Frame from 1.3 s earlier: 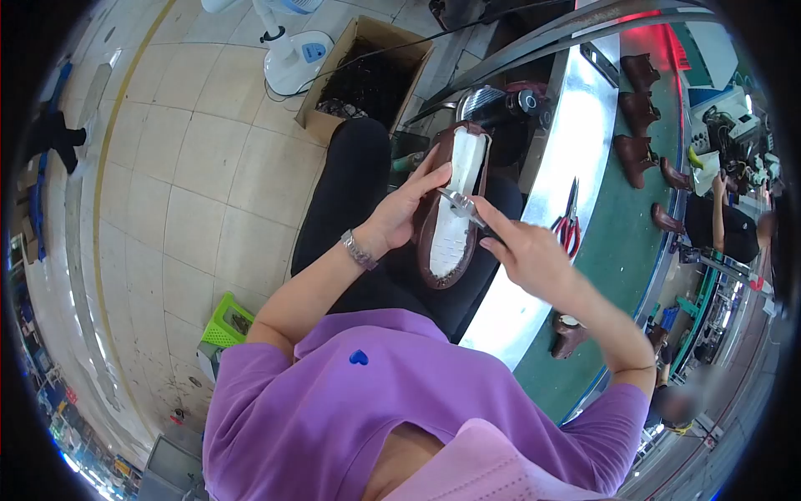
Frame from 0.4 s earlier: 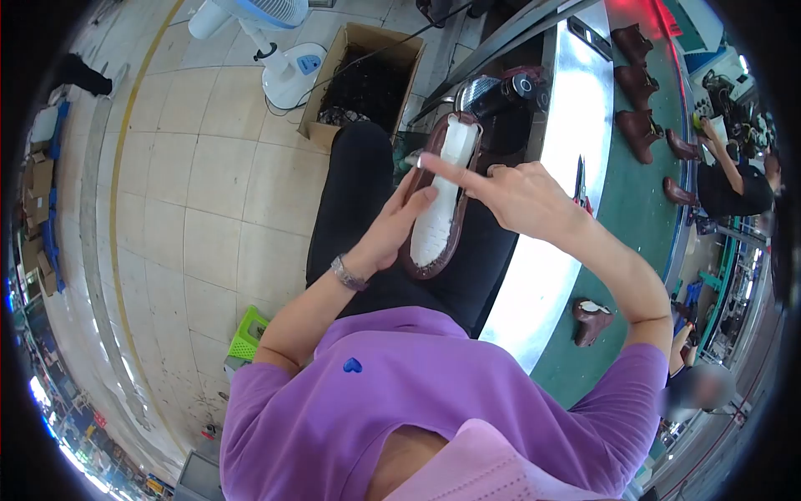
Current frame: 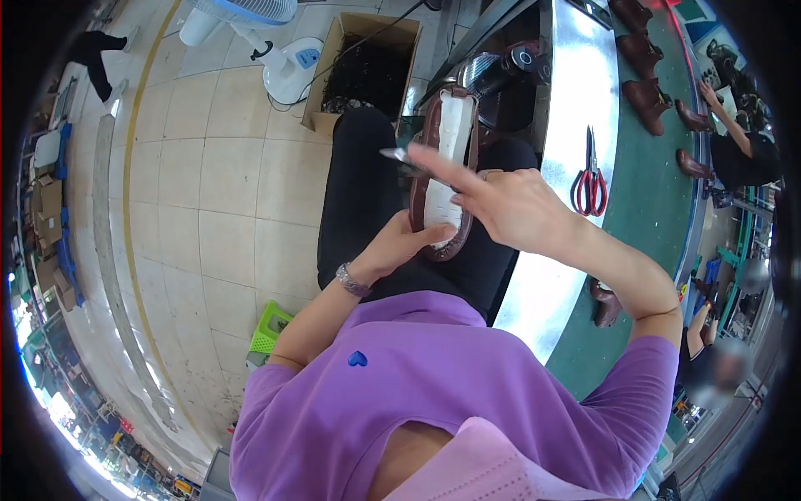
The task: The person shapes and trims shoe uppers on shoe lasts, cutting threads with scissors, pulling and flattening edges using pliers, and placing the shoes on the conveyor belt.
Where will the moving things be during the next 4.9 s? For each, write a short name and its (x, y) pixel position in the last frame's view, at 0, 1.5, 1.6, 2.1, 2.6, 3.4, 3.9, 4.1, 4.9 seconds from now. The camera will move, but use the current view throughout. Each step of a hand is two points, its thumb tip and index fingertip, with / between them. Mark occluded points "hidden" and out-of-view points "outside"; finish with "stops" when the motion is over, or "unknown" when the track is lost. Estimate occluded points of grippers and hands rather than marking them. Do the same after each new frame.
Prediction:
brown ankle boot on last: (444, 173) (512, 127) (513, 126) (510, 125) (509, 116) (483, 167) (458, 207) (448, 237) (443, 248)
green-handled lasting pliers: (432, 172) (571, 161) (589, 122) (581, 120) (539, 121) (555, 193) (515, 260) (483, 283) (476, 284)
left hand: (449, 233)/(451, 216) (501, 151)/(521, 109) (504, 149)/(519, 109) (505, 147)/(511, 114) (503, 139)/(506, 104) (473, 159)/(438, 119) (447, 264)/(438, 158) (433, 271)/(436, 186) (458, 224)/(453, 221)
right hand: (472, 204)/(421, 145) (565, 174)/(566, 131) (579, 149)/(585, 102) (571, 135)/(585, 84) (543, 149)/(539, 87) (545, 207)/(561, 148) (504, 270)/(503, 238) (481, 265)/(471, 265) (462, 281)/(471, 271)

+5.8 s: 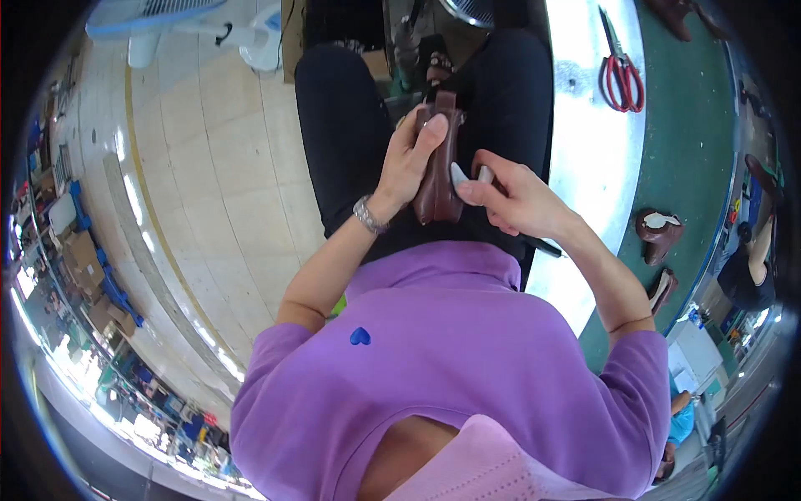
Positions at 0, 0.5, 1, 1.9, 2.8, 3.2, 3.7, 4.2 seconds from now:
brown ankle boot on last: (438, 163) (431, 111) (677, 134) hidden hidden hidden hidden hidden
brown ankle boot on last: (658, 234) (658, 234) (658, 234) (681, 42) (440, 156) (447, 177) (461, 186) (453, 143)
green-handled lasting pliers: (491, 198) (603, 186) (599, 179) stops
left hand: (433, 124)/(441, 120) (378, 23)/(462, 50) (622, 29)/(619, 44) (551, 87)/(546, 26) (444, 222)/(434, 128) (452, 191)/(449, 109) (471, 143)/(465, 133) (443, 195)/(434, 103)
right hand: (460, 190)/(478, 192) (587, 177)/(598, 151) (696, 182)/(702, 175) unknown

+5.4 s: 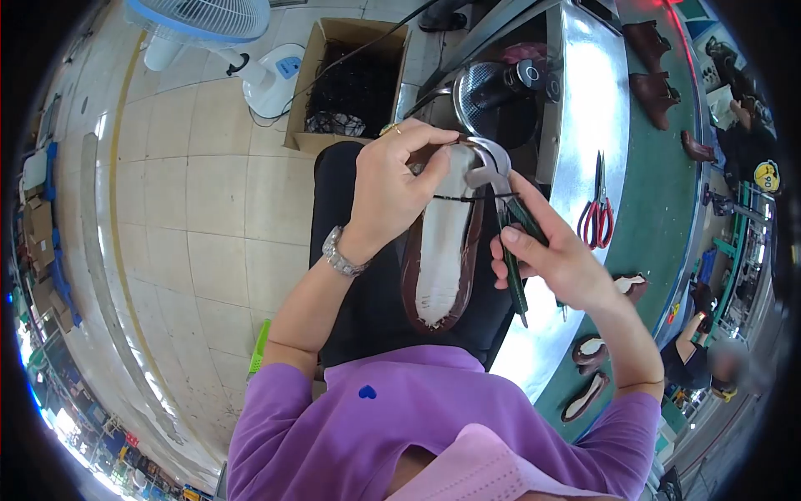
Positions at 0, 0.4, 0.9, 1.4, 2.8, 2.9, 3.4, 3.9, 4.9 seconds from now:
green-handled lasting pliers: (508, 215) (520, 212) (521, 144) (537, 174) (563, 251) (563, 251) (563, 251) (578, 243) (456, 202)
red-handled scissors: (597, 207) (597, 207) (597, 207) (597, 207) (487, 317) (488, 318) (599, 198) stops
black thread tie: (461, 198) (454, 201) (456, 200) (452, 197) (455, 201) (457, 204) (483, 204) hidden hidden
left hand: (443, 152)/(451, 134) (430, 170)/(453, 150) (432, 166)/(439, 150) (441, 150)/(440, 121) (427, 251)/(415, 262) (426, 252)/(413, 260) (467, 220)/(465, 218) (343, 119)/(306, 103) (436, 208)/(434, 169)
right hand: (506, 230)/(505, 179) (528, 244)/(518, 177) (507, 203)/(497, 124) (535, 222)/(551, 141) (494, 304)/(483, 345) (485, 315)/(486, 349) (599, 216)/(607, 208) (574, 239)/(584, 216) (494, 210)/(437, 157)

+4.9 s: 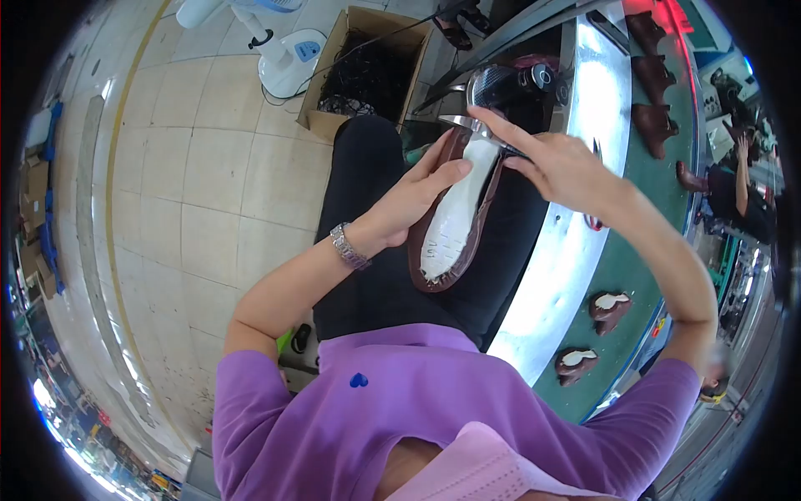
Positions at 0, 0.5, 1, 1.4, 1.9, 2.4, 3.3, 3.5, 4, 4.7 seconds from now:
brown ankle boot on last: (456, 207) (453, 200) (452, 202) (454, 201) (458, 197) (533, 183) (527, 155) (530, 149) stops
green-handled lasting pliers: (498, 142) (474, 167) (457, 181) (459, 206) (464, 240) (621, 153) (616, 173) (578, 175) (564, 158) (538, 152)
left hand: (467, 162)/(460, 138) (458, 190)/(457, 157) (462, 231)/(450, 175) (452, 263)/(454, 243) (453, 268)/(456, 247) (559, 199)/(589, 158) (525, 180)/(551, 143) (524, 176)/(549, 142) (528, 176)/(539, 149) (488, 161)/(516, 119)
right hand: (518, 169)/(475, 116) (504, 200)/(452, 156) (486, 220)/(446, 165) (509, 224)/(441, 171) (504, 244)/(438, 217) (614, 164)/(623, 121) (623, 195)/(630, 146) (584, 184)/(597, 137) (566, 187)/(583, 129) (547, 179)/(564, 112)

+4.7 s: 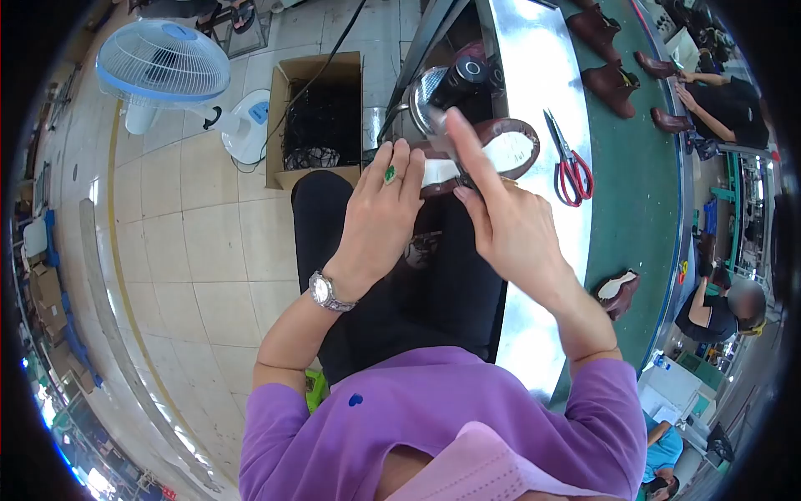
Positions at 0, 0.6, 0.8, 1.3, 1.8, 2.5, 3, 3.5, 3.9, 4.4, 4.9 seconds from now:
brown ankle boot on last: (461, 160) (417, 225) (414, 215) (439, 229) (630, 246) (606, 98) (605, 81) (604, 64) (603, 51) stops
brown ankle boot on last: (616, 294) (616, 294) (616, 294) (616, 294) (616, 294) (560, 260) (495, 226) (396, 246) (371, 242) (410, 242) (412, 248)
green-handled lasting pliers: (461, 165) (519, 246) (537, 244) (543, 252) (547, 249) (547, 249) (547, 249) (549, 252) (550, 254) (448, 198) (449, 213)
black thread tie: hidden hidden hidden hidden hidden hidden hidden (422, 343) (377, 203) (384, 199) (392, 195)
left hand: (409, 195)/(417, 145) (440, 231)/(409, 186) (451, 283)/(397, 179) (454, 291)/(430, 199) (692, 356)/(680, 355) (664, 334)/(662, 338) (518, 317)/(546, 210) (417, 319)/(388, 235) (381, 224)/(380, 203) (385, 170)/(377, 136) (370, 173)/(381, 152)
right hand: (471, 195)/(456, 120) (517, 275)/(528, 214) (531, 263)/(553, 229) (531, 270)/(546, 239) (637, 264)/(645, 260) (628, 89)/(625, 95) (623, 225)/(611, 227) (512, 229)/(523, 203) (553, 256)/(548, 246) (449, 212)/(440, 175) (442, 230)/(439, 178)

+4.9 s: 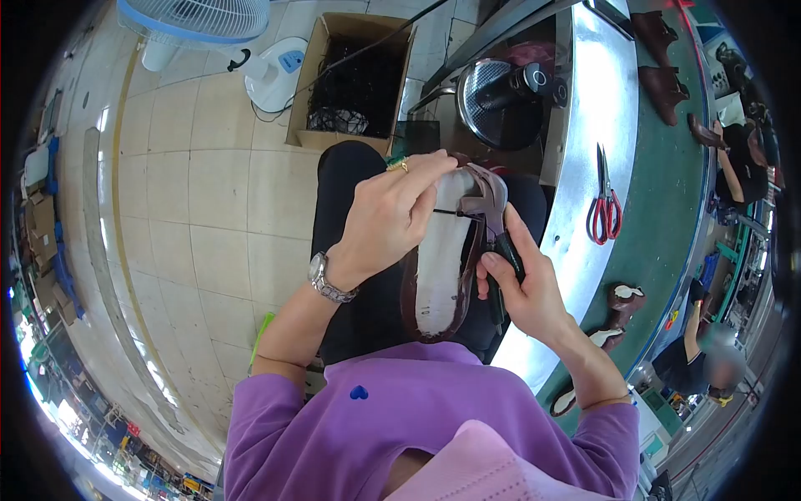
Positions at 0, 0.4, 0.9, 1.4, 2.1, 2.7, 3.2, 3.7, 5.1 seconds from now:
brown ankle boot on last: (439, 250) (445, 246) (451, 245) (442, 248) (437, 249) (442, 257) (440, 265) (433, 274) (438, 262)
green-handled lasting pliers: (497, 238) (521, 227) (509, 168) (505, 201) (560, 279) (560, 279) (560, 279) (560, 279) (494, 278)
red-handled scissors: (603, 199) (603, 199) (603, 199) (603, 199) (607, 194) (594, 257) (471, 315) (604, 224) (575, 252)
black thread tie: (451, 213) (459, 211) (455, 209) (454, 210) (443, 198) (454, 209) (449, 205) (474, 224) hidden
left hand: (431, 181)/(449, 162) (420, 189)/(453, 168) (422, 189)/(441, 171) (430, 176)/(430, 144) (458, 163)/(455, 127) (428, 255)/(407, 253) (422, 257)/(408, 264) (464, 226)/(464, 219) (438, 232)/(439, 180)
right hand: (490, 259)/(499, 202) (528, 260)/(518, 186) (503, 220)/(518, 139) (512, 254)/(532, 181) (591, 216)/(607, 208) (583, 290)/(579, 272) (480, 312)/(467, 345) (603, 236)/(610, 235) (513, 314)/(481, 260)

